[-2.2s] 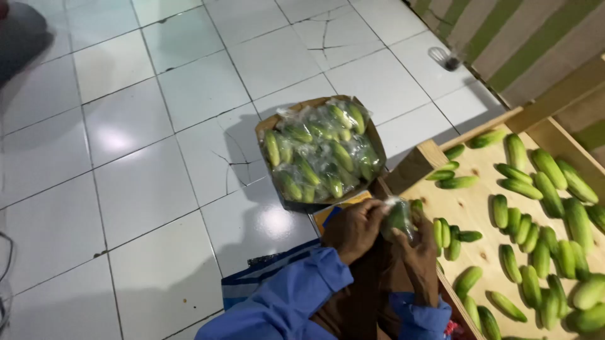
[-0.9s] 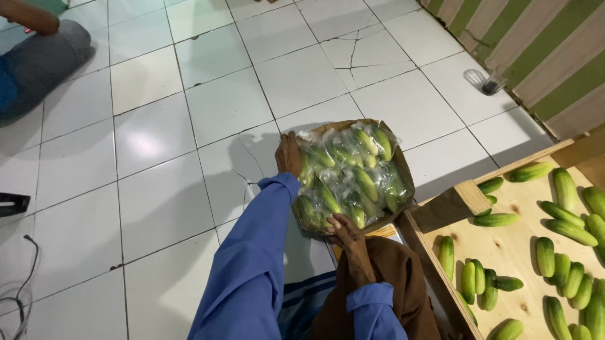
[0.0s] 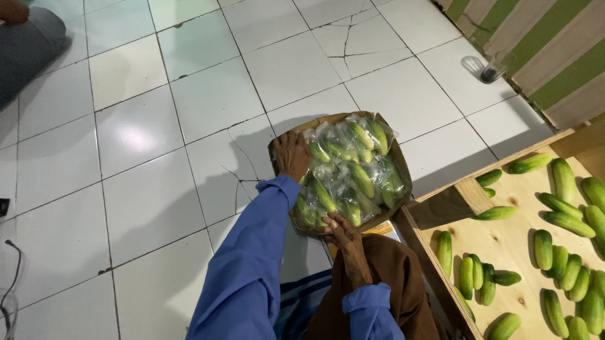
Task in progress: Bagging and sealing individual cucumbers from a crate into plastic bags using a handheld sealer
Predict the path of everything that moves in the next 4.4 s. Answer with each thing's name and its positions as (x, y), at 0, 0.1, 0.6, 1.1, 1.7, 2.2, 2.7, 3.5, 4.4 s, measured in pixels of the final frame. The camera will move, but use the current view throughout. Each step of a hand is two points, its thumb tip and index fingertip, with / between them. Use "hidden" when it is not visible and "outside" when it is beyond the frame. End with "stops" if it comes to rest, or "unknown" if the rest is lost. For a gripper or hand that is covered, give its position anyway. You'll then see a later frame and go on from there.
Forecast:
bagged cucumber: hidden hidden hidden (305, 151) (302, 162) stops
left hand: (307, 141)/(300, 136) (306, 141)/(301, 140) (304, 138)/(301, 140) (310, 144)/(302, 137) (334, 192)/(334, 178) (404, 251)/(408, 245) outside outside outside
right hand: (331, 220)/(327, 213) (332, 220)/(329, 213) (334, 221)/(330, 213) (336, 220)/(331, 213) (360, 222)/(344, 210) (397, 254)/(378, 237) outside/(491, 337) outside outside

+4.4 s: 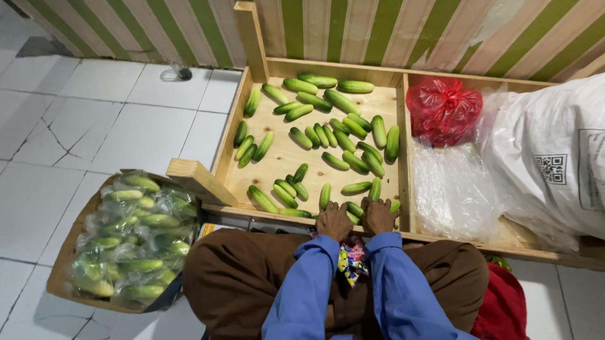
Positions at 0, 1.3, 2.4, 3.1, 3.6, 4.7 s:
green cucumber: (375, 190) (367, 191) (309, 208) (332, 241) (331, 256) (346, 242)
colorful floral cloth: (352, 261) (352, 261) (329, 254) (339, 207) (335, 223) (358, 198)
left hand: (350, 219)/(345, 208) (340, 196)/(341, 196) (303, 197)/(305, 193) (326, 225)/(330, 221) (328, 269)/(319, 242) (343, 236)/(341, 224)
right hand: (369, 207)/(370, 209) (372, 201)/(375, 191) (331, 257)/(333, 251) (340, 226)/(344, 211) (341, 241)/(338, 230) (363, 219)/(366, 206)

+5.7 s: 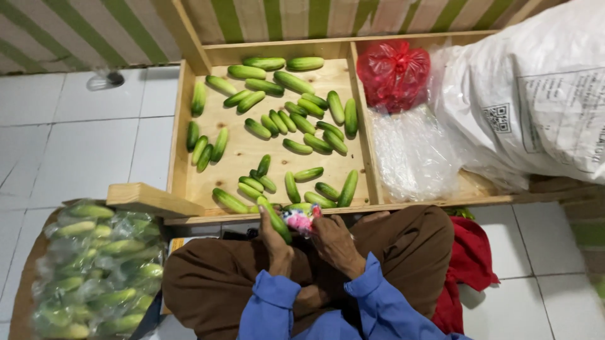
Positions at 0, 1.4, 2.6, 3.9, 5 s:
green cucumber: (275, 220) (386, 175) (310, 173) (331, 180) (318, 198)
colorful floral cloth: (302, 218) (310, 233) stops
small clear plastic bag: hidden (434, 160) (333, 169) (291, 181) (282, 196)
left hand: (261, 208)/(278, 207) (388, 159)/(395, 169) (304, 162)/(309, 156) (291, 181)/(264, 166) (284, 218)/(281, 206)
right hand: (312, 234)/(314, 225) (435, 163)/(434, 160) (359, 185)/(368, 168) (327, 190)/(325, 182) (300, 211)/(314, 209)

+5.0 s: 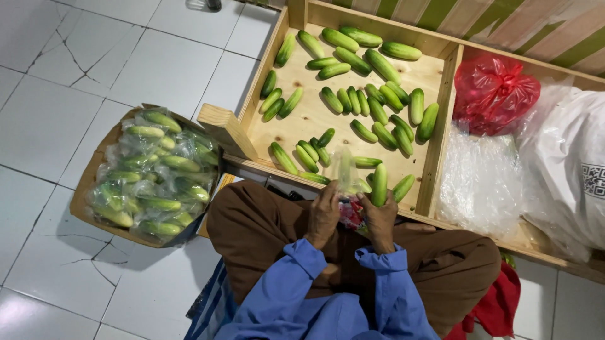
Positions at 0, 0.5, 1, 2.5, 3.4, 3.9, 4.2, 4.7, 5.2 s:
green cucumber: (379, 186) (370, 195) (366, 203) (361, 177) (347, 175) (358, 180) (359, 174) (352, 178) (346, 180)
small clear plastic bag: (344, 172) (343, 174) (341, 176) (361, 177) (347, 175) (358, 179) (361, 173) (353, 176) (347, 176)
left hand: (337, 192)/(338, 181) (336, 192)/(335, 178) (357, 207)/(367, 195) (353, 166)/(357, 169) (339, 154)/(344, 164) (348, 172)/(352, 173) (348, 166)/(350, 168) (353, 171)/(344, 161) (352, 160)/(343, 164)
right hand: (357, 192)/(370, 195) (368, 206)/(372, 200) (364, 212)/(381, 192) (377, 170)/(378, 167) (340, 194)/(364, 160) (379, 177)/(380, 159) (384, 188)/(403, 152) (368, 166)/(369, 163) (359, 172)/(364, 160)

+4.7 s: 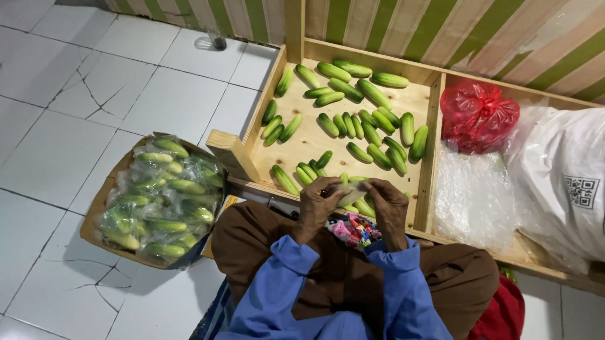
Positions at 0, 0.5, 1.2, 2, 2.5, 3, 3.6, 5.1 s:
green cucumber: (350, 195) (343, 196) (348, 204) (340, 206) (335, 220) (335, 219) (338, 221) (326, 197)
small clear plastic bag: (351, 193) (344, 192) (348, 200) (341, 203) (338, 215) (335, 216) (339, 217) (326, 204)
left hand: (351, 187)/(342, 178) (349, 177)/(341, 180) (352, 191)/(354, 188) (350, 190)/(350, 186) (352, 194)/(350, 184) (350, 198)/(348, 195) (349, 192)/(348, 192) (330, 208)/(331, 205)
right hand: (364, 183)/(364, 180) (355, 188)/(360, 176) (357, 186)/(361, 182) (352, 201)/(358, 194) (348, 203)/(352, 196) (350, 204)/(351, 196) (347, 202)/(346, 190) (335, 224)/(332, 223)

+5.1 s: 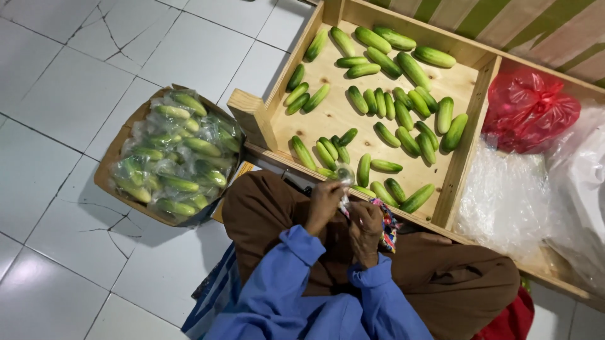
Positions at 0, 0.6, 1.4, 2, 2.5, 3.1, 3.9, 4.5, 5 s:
green cucumber: (345, 178) (344, 165) (345, 166) (343, 167) (343, 165) (344, 174) (343, 174) (336, 175) (336, 175)
small clear plastic bag: (344, 185) (344, 173) (344, 169) (343, 171) (343, 171) (346, 178) (343, 175) (336, 174) (336, 174)
left hand: (347, 189)/(349, 186) (348, 171)/(347, 172) (341, 185)/(347, 180) (337, 186)/(337, 180) (342, 182)/(341, 176) (344, 183)/(345, 173) (337, 178)/(337, 175) (331, 176)/(335, 174) (338, 176)/(337, 168)
right hand: (352, 207)/(349, 206) (353, 193)/(350, 189) (350, 194)/(345, 186) (349, 189)/(344, 184) (348, 185)/(345, 184) (342, 181)/(348, 187) (345, 180)/(346, 176) (337, 182)/(340, 169) (338, 178)/(341, 174)

